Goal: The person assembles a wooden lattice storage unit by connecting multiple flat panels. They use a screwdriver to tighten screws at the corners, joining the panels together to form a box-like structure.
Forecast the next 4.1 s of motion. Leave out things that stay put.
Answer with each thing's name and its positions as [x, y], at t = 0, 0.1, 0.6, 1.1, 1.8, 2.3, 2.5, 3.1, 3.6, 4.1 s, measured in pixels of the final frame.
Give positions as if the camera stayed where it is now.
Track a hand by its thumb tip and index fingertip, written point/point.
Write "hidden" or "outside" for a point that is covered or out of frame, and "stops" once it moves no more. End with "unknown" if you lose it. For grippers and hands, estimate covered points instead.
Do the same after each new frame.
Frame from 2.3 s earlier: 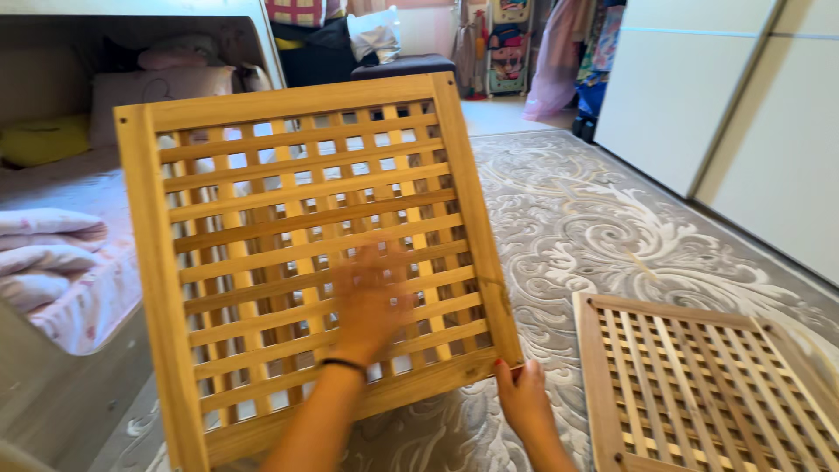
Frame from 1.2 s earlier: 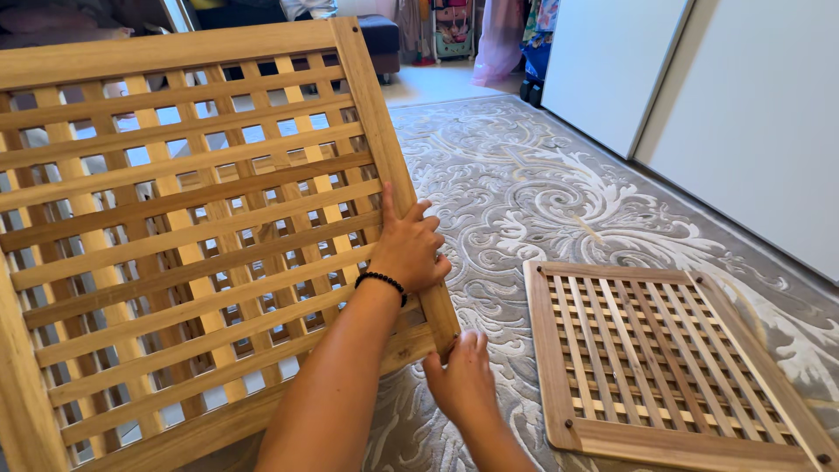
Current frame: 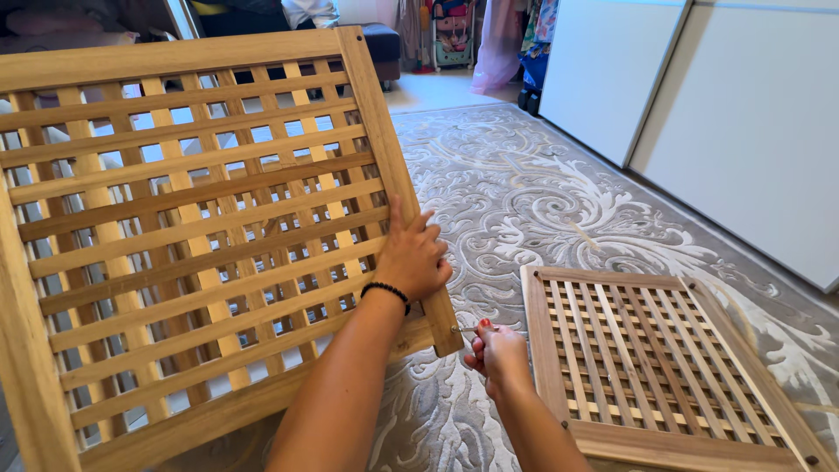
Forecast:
wooden lattice box: [203, 249] [201, 248] [209, 248] [214, 246] [207, 249] [221, 248] [218, 245] [215, 243] [208, 243] [206, 249]
metal hex key: [472, 329] [469, 322] [474, 328] [472, 313] [465, 330] [461, 342] [453, 345] [477, 339] [470, 340] hidden
left hand: [446, 262]/[435, 259] [446, 263]/[436, 260] [455, 272]/[444, 265] [459, 272]/[444, 269] [458, 281]/[443, 270] [455, 280]/[433, 225] [455, 282]/[432, 222] stops
right hand: [482, 322]/[478, 335] [480, 314]/[477, 326] [497, 312]/[490, 319] [455, 331]/[475, 315] [450, 352]/[442, 344] [441, 328]/[454, 351] [432, 337]/[447, 357] [473, 345]/[488, 332] [470, 329]/[475, 348] [435, 354]/[442, 344]

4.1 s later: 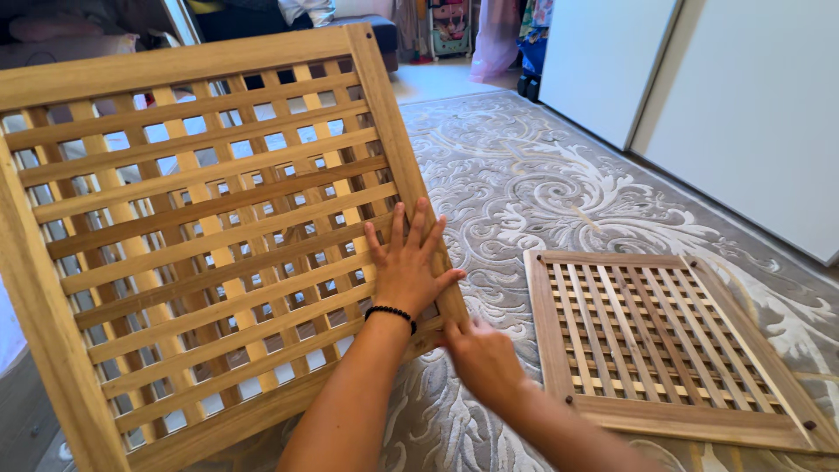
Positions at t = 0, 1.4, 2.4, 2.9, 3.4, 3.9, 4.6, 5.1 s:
metal hex key: hidden [476, 328] [466, 337] [486, 318] [477, 327] [468, 337] [482, 322] [464, 353]
right hand: [445, 342]/[451, 331] [477, 315]/[481, 332] [443, 344]/[455, 350] [489, 322]/[503, 301] [454, 348]/[444, 344] [449, 348]/[460, 352] [488, 309]/[485, 324] [466, 369]/[453, 362]

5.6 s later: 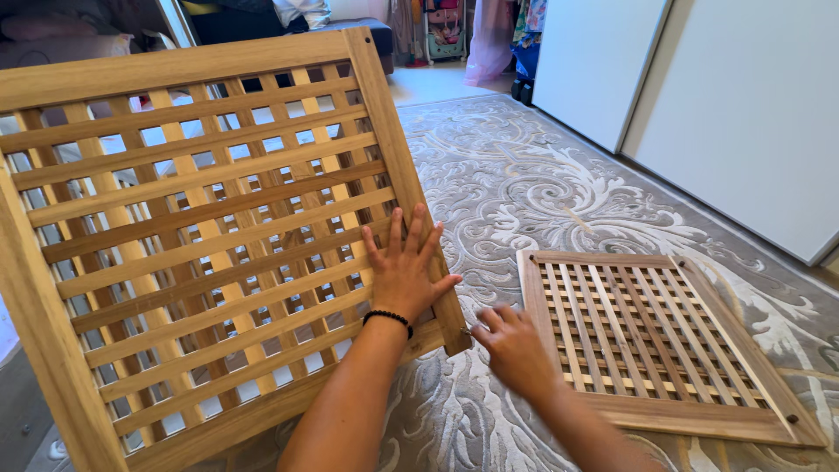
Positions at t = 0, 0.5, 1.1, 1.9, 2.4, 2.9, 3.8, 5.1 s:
wooden lattice box: [214, 252] [214, 248] [213, 252] [217, 247] [212, 245] [213, 249] [241, 241] [239, 248]
metal hex key: [471, 333] [480, 322] [454, 349] [486, 326] [481, 333] [475, 343] [493, 319] hidden
left hand: [458, 279]/[438, 222] [459, 278]/[438, 220] [458, 279]/[437, 222] [458, 278]/[438, 221] [459, 280]/[437, 222] [453, 282]/[435, 218] [418, 303]/[425, 227] [418, 307]/[427, 230]
right hand: [489, 339]/[474, 329] [477, 315]/[479, 325] [464, 346]/[465, 321] [496, 324]/[501, 314] [454, 325]/[443, 309] [456, 371]/[459, 368] [499, 310]/[505, 306] [492, 359]/[469, 336]

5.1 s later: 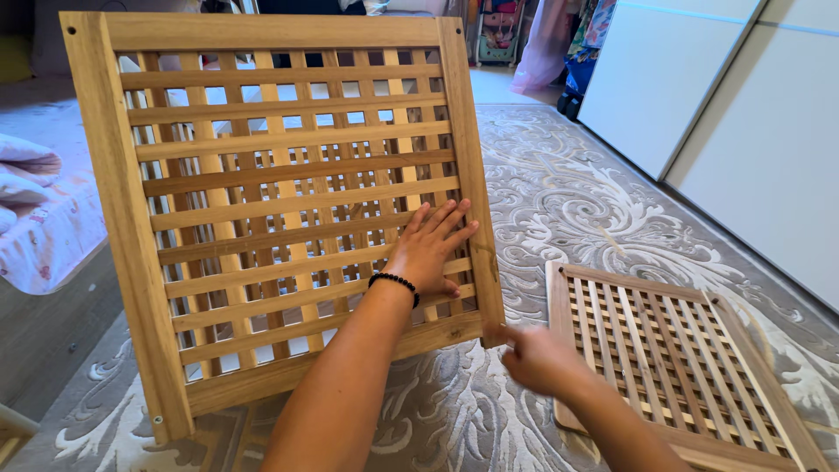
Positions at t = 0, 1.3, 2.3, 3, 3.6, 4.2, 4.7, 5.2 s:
wooden lattice box: [299, 210] [300, 208] [298, 202] [301, 212] [331, 202] [349, 185] [357, 187] [346, 182]
metal hex key: hidden [516, 346] [512, 331] [504, 301] [497, 274] [514, 256] [530, 234] [426, 295]
left hand: [456, 296]/[478, 223] [454, 296]/[475, 223] [455, 298]/[475, 225] [453, 299]/[473, 228] [387, 261]/[378, 212] [199, 312]/[192, 304] [224, 328]/[198, 324] [232, 302]/[199, 292]
right hand: [519, 360]/[498, 335] [532, 357]/[521, 350] [514, 335]/[522, 344] [551, 409]/[559, 412] [474, 288]/[490, 262] [489, 272]/[506, 258] [511, 250]/[523, 232] [294, 379]/[297, 370]

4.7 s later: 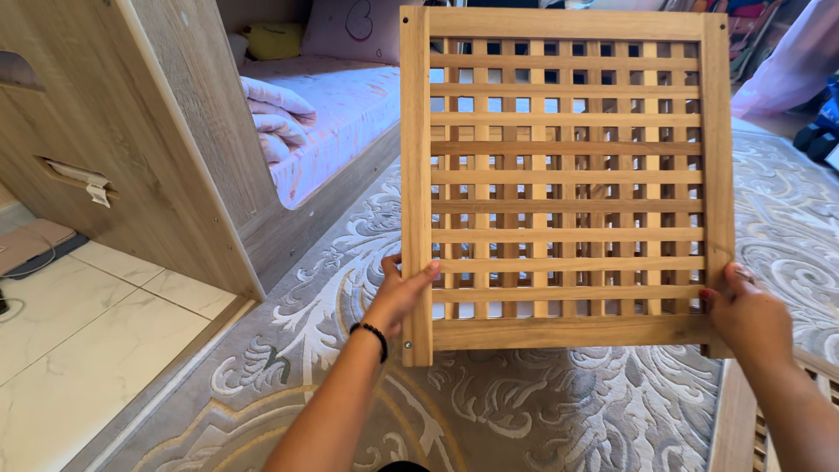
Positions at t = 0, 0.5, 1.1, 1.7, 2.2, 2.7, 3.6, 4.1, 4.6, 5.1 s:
metal hex key: [745, 278] [610, 299] [412, 330] [413, 328] hidden hidden hidden [401, 299] hidden hidden
metal screw: [406, 345] [406, 345] [404, 331] [405, 327] hidden hidden hidden hidden hidden hidden
left hand: [437, 265]/[407, 259] [447, 247]/[410, 236] [448, 250]/[408, 236] [447, 249]/[408, 235] [449, 249]/[408, 234] [449, 249]/[409, 234] [444, 248]/[405, 231] [439, 269]/[421, 247] [438, 251]/[409, 236] [436, 249]/[411, 235]
right hand: [712, 288]/[734, 274] [480, 325]/[482, 319] [413, 332]/[420, 331] [415, 335]/[417, 330] [428, 342]/[423, 330] [446, 353]/[421, 313] [413, 315]/[443, 313] [397, 353]/[390, 338] [364, 340]/[384, 335] [372, 335]/[415, 322]

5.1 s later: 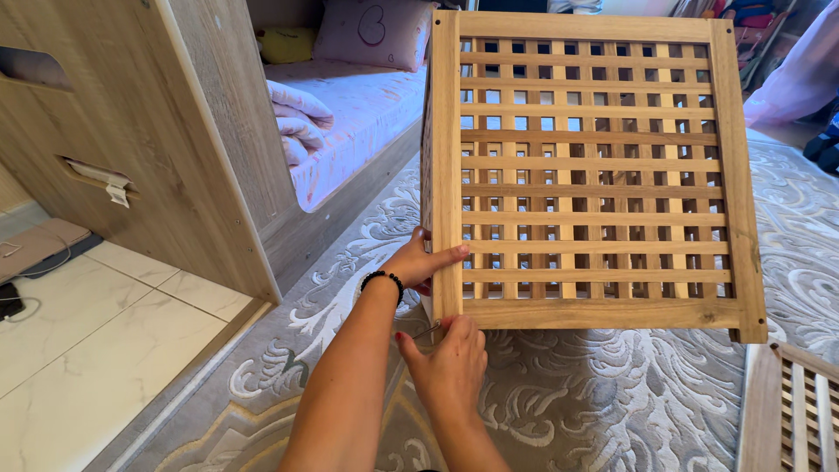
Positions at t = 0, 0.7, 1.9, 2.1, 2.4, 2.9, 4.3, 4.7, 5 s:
metal hex key: hidden [451, 323] [435, 336] [439, 333] [445, 328] [454, 312] [458, 327] [454, 316] hidden
left hand: [466, 251]/[435, 238] [468, 257]/[437, 238] [466, 259]/[432, 231] [463, 262]/[433, 238] [465, 260]/[436, 238] [468, 264]/[435, 241] stops
right hand: [404, 338]/[447, 325] [469, 319]/[474, 301] [430, 375]/[430, 358] [423, 353]/[435, 338] [453, 357]/[451, 342] [456, 315]/[474, 302] [481, 326]/[482, 323] [466, 307]/[475, 310] [441, 322]/[445, 312]

